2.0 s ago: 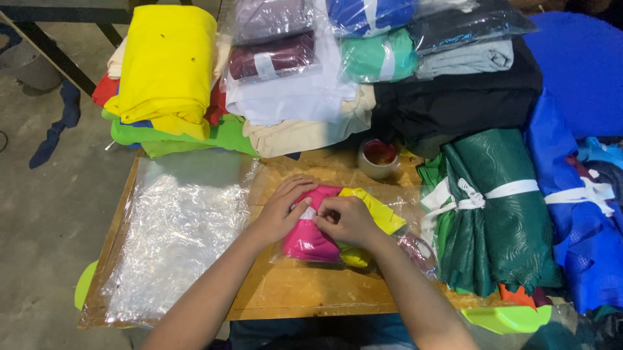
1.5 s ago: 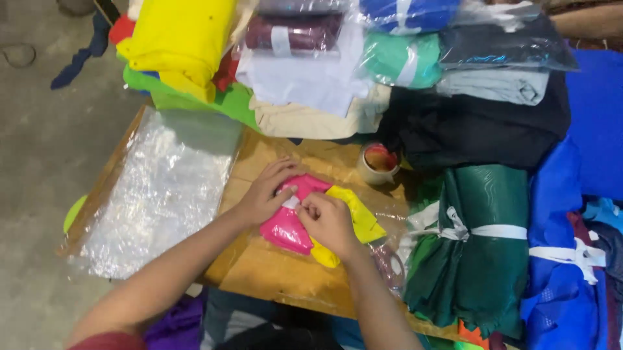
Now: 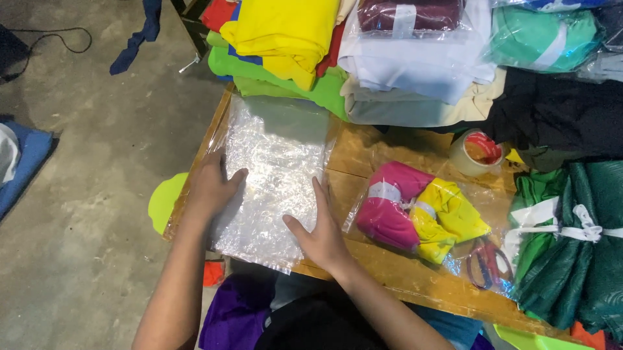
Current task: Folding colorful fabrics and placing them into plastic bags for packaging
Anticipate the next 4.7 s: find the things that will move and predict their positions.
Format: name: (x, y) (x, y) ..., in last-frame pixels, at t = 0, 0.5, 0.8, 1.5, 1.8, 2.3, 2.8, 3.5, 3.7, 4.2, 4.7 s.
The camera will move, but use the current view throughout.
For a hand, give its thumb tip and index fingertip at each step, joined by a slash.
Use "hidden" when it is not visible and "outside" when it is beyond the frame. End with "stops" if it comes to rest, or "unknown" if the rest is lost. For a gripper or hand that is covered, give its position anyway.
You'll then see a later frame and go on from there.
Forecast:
clear plastic bag with pink and yellow fabric: (421, 212) (421, 212) (421, 212) (431, 219) (424, 217) (425, 220) (425, 221) (432, 217) (468, 212) (511, 227) (503, 225)
left hand: (245, 172)/(224, 155) (364, 225)/(365, 213) (448, 273)/(450, 293) (430, 210)/(437, 193) (440, 195)/(427, 194) (448, 182)/(440, 204) (452, 206)/(460, 167) (440, 197)/(435, 177) (466, 193)/(458, 172) (469, 244)/(485, 219) (467, 242)/(484, 215)
right hand: (285, 217)/(315, 177) (378, 236)/(392, 199) (479, 264)/(486, 193) (519, 248)/(531, 238) (469, 227)/(485, 212) (501, 278)/(509, 285) (511, 282)/(522, 281) (525, 269)/(533, 276) (580, 265)/(596, 268) outside (479, 228)/(477, 218)

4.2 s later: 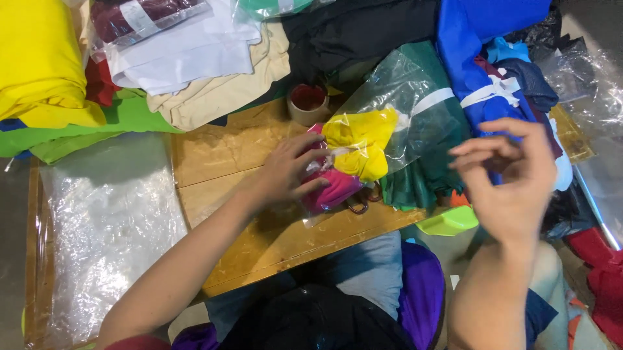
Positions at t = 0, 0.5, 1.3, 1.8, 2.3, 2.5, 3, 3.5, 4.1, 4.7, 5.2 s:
right hand: (472, 156)/(485, 129) (328, 164)/(321, 157) (315, 170)/(322, 173) (315, 168)/(323, 173) (324, 164)/(322, 169) (322, 170)/(321, 169) (317, 168)/(326, 172) (322, 169)/(325, 173) (319, 171)/(321, 171) (315, 171)/(326, 172) (321, 167)/(325, 171)

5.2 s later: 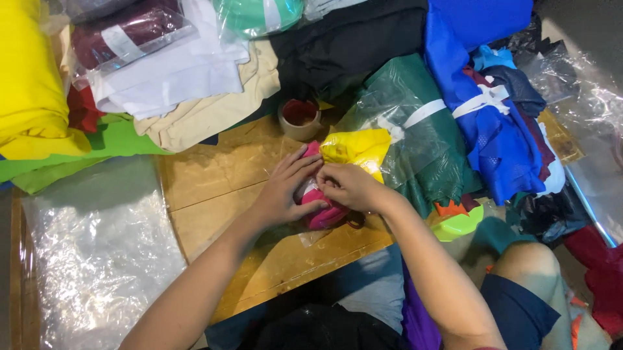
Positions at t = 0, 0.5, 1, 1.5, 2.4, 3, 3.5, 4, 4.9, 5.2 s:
left hand: (325, 206)/(322, 164) (326, 206)/(323, 163) (322, 205)/(322, 163) (321, 207)/(322, 164) (324, 209)/(321, 165) (323, 212)/(321, 166) (324, 211)/(321, 165) (323, 211)/(320, 166) (328, 202)/(324, 162) (329, 185)/(327, 178)
right hand: (319, 187)/(322, 191) (318, 185)/(320, 190) (315, 190)/(319, 192) (314, 192)/(322, 192) (315, 185)/(319, 192) (317, 186)/(324, 195) (320, 185)/(316, 183) (319, 186)/(313, 189) (328, 181)/(324, 179) (331, 172)/(324, 162)

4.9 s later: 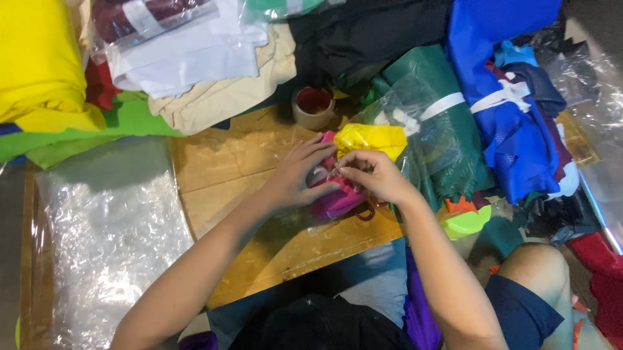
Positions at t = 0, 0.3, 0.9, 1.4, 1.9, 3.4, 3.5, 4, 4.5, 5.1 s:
stack of clear plastic bags: (114, 235) (114, 235) (127, 235) (139, 181) stops
left hand: (338, 190)/(336, 150) (343, 172)/(342, 165) (332, 187)/(336, 174) (222, 180)/(221, 170) (414, 220)/(424, 211) (443, 212)/(454, 195) (436, 204)/(450, 188) (416, 125)/(419, 109) (442, 112)/(449, 99) (483, 111)/(494, 101)
right hand: (340, 170)/(336, 167) (342, 161)/(337, 151) (198, 248)/(188, 224) (290, 199)/(290, 196) (424, 210)/(413, 213) (443, 207)/(439, 205) (441, 206)/(437, 205) (392, 209)/(390, 209) (452, 162)/(442, 156) (485, 176)/(471, 163)

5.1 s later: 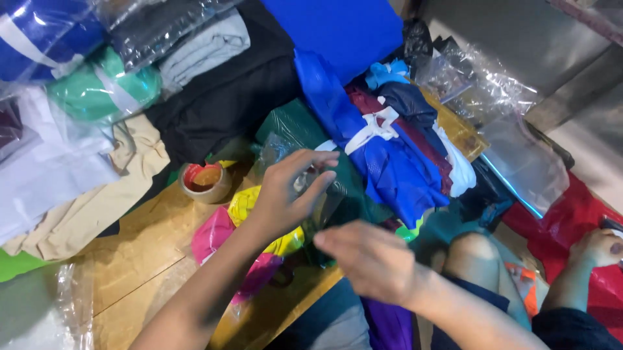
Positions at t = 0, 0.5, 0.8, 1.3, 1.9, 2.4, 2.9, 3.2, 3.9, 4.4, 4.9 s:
left hand: (333, 175)/(339, 162) (327, 177)/(332, 171) (323, 180)/(329, 168) (302, 185)/(308, 175) (315, 241)/(324, 224) (222, 269)/(212, 258) (227, 266)/(225, 257) (228, 258)/(230, 255) (230, 261)/(230, 253) (235, 263)/(229, 255) (231, 263)/(225, 257)
right hand: (343, 250)/(329, 238) (367, 203)/(364, 202) (348, 211)/(355, 217) (406, 131)/(400, 118) (338, 209)/(334, 140) (259, 253)/(244, 218) (235, 253)/(233, 254) (234, 255)/(232, 259) (245, 248)/(242, 252) stops

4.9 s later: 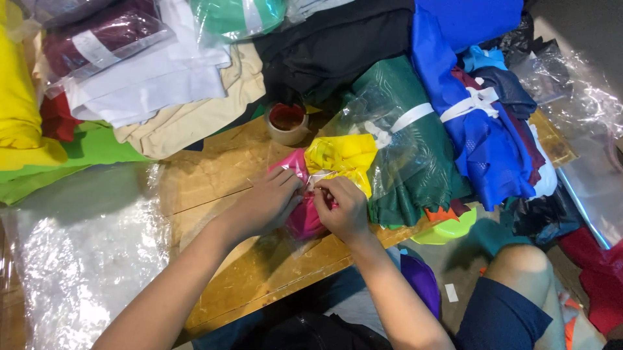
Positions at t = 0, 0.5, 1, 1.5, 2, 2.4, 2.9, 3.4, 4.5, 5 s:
left hand: (301, 200)/(295, 195) (301, 201)/(297, 190) (301, 201)/(304, 184) (307, 211)/(305, 178) (307, 213)/(306, 176) (304, 216)/(299, 160) stops
right hand: (317, 187)/(315, 190) (316, 186)/(314, 187) (325, 199)/(326, 171) (312, 190)/(306, 183) (307, 192)/(301, 185) (299, 197)/(292, 192) (298, 199)/(291, 194) (298, 200)/(294, 197) (304, 188)/(304, 188) (301, 202)/(293, 196)

